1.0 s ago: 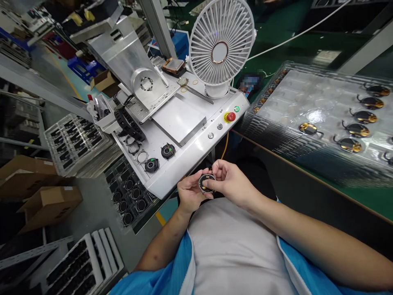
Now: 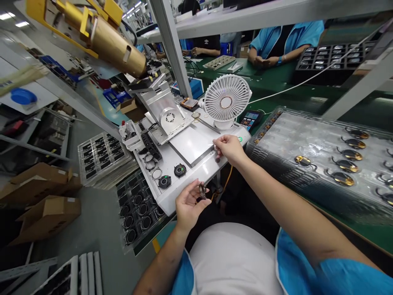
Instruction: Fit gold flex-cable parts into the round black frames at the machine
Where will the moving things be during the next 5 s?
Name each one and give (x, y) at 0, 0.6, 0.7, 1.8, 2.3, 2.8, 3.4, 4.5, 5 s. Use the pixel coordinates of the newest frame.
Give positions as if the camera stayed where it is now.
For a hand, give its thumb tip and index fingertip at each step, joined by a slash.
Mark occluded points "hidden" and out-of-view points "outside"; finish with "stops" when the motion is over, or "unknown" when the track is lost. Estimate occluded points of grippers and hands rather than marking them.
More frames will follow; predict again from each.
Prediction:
round black frame: hidden hidden hidden (161, 85) (161, 85) (161, 85) (161, 85) (228, 143) (247, 153)
right hand: (207, 138)/(218, 143) (206, 190)/(214, 194) (205, 190)/(214, 195) unknown

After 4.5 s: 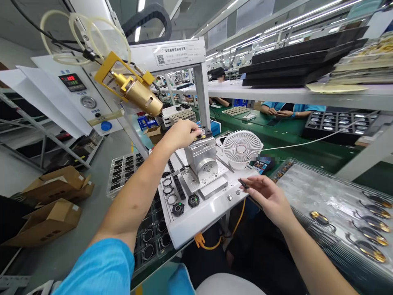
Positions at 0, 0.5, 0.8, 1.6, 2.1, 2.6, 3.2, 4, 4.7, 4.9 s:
round black frame: (244, 184) (261, 196) (255, 208) (236, 249) (238, 247) (235, 248) (238, 252) (224, 250) (216, 251) (228, 256)
round gold flex-cable part: (319, 218) (319, 218) (319, 218) (319, 218) (321, 216) (319, 213) (305, 217) (232, 226) (216, 223) (222, 225)
left hand: (201, 132)/(199, 139) (205, 155)/(201, 134) (204, 154)/(201, 134) (234, 258)/(234, 236) (240, 256)/(238, 238) (237, 258)/(234, 241) (239, 263)/(238, 239) (221, 259)/(227, 225) (219, 265)/(212, 223) (234, 274)/(219, 223)
right hand: (249, 189)/(248, 182) (254, 196)/(255, 188) (249, 200)/(251, 181) (235, 270)/(236, 230) (318, 214)/(317, 205) (321, 218)/(316, 206) (299, 216)/(296, 216) (238, 227)/(235, 233) (227, 183)/(234, 183) (226, 214)/(226, 213)

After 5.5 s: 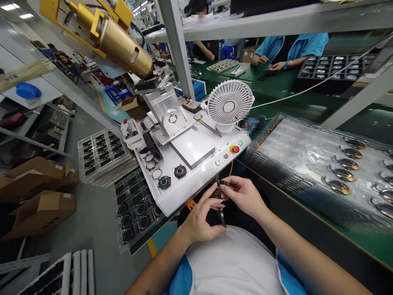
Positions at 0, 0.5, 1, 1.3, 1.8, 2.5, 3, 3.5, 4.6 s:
round black frame: (222, 217) (218, 212) (209, 205) (209, 207) (210, 208) (211, 206) (197, 193) (206, 197) (206, 197)
round gold flex-cable part: (219, 188) (222, 189) (211, 205) (210, 207) (211, 208) (212, 205) (197, 193) (205, 198) (205, 197)
left hand: (227, 231)/(222, 201) (223, 223)/(219, 198) (211, 219)/(206, 194) (211, 222)/(203, 197) (212, 222)/(205, 196) (215, 219)/(206, 197) (199, 200)/(196, 185) (212, 207)/(199, 183) (210, 205)/(202, 186)
right hand: (217, 187)/(219, 187) (219, 189)/(220, 190) (208, 208)/(219, 204) (208, 209)/(219, 202) (208, 207)/(218, 199) (204, 206)/(219, 207) (204, 156)/(214, 160) (206, 190)/(214, 192) (207, 198)/(212, 200)

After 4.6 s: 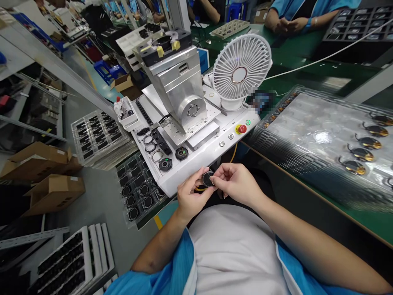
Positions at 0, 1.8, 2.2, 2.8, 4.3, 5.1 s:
round black frame: (209, 179) hidden hidden hidden outside outside
round gold flex-cable part: (209, 179) hidden hidden hidden outside outside
round black frame: (163, 42) (163, 42) (163, 43) (223, 127) (225, 185) (226, 192)
round black frame: hidden (139, 194) (128, 184) (154, 39) hidden hidden
left hand: (213, 186)/(204, 167) (146, 185)/(147, 193) (118, 180)/(136, 177) (153, 38)/(154, 51) (225, 192)/(226, 176) (230, 199)/(227, 186)

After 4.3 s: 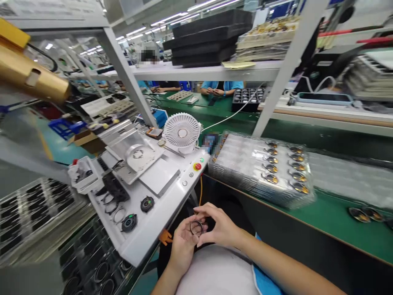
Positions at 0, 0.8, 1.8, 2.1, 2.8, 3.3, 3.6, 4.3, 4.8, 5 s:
round black frame: (196, 228) (202, 236) (207, 234) (206, 238) (194, 240) (201, 238) (208, 238) (205, 240) (188, 228) (189, 233)
round gold flex-cable part: (271, 144) (272, 146) (190, 212) (184, 216) (173, 221) (181, 210) (191, 202) (193, 209) (177, 225) (175, 228)
left hand: (196, 237)/(196, 216) (204, 243)/(201, 227) (201, 245)/(205, 216) (201, 252)/(203, 217) (189, 251)/(189, 217) (208, 249)/(187, 213) (217, 254)/(200, 212) (213, 259)/(200, 219) (191, 245)/(183, 217) (193, 250)/(183, 220)
right hand: (196, 254)/(192, 214) (270, 137)/(272, 143) (207, 212)/(208, 215) (204, 215)/(204, 221) (175, 167)/(182, 167) (187, 210)/(186, 204) (195, 201)/(192, 201) (198, 211)/(199, 210) (187, 228)/(198, 223) (185, 233)/(196, 223)

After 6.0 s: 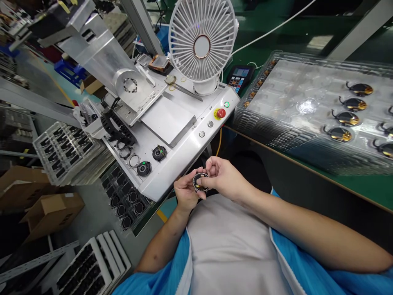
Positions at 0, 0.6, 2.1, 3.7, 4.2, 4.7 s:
round black frame: (201, 182) (197, 180) (193, 179) hidden hidden hidden
round gold flex-cable part: (201, 182) (197, 180) (193, 179) hidden hidden hidden
left hand: (205, 197)/(192, 173) (203, 191)/(190, 172) (202, 185)/(185, 166) (226, 196)/(221, 185) (206, 194)/(210, 200) (212, 201)/(219, 204)
right hand: (195, 182)/(208, 171) (189, 180)/(204, 180) (193, 179)/(200, 183) unknown

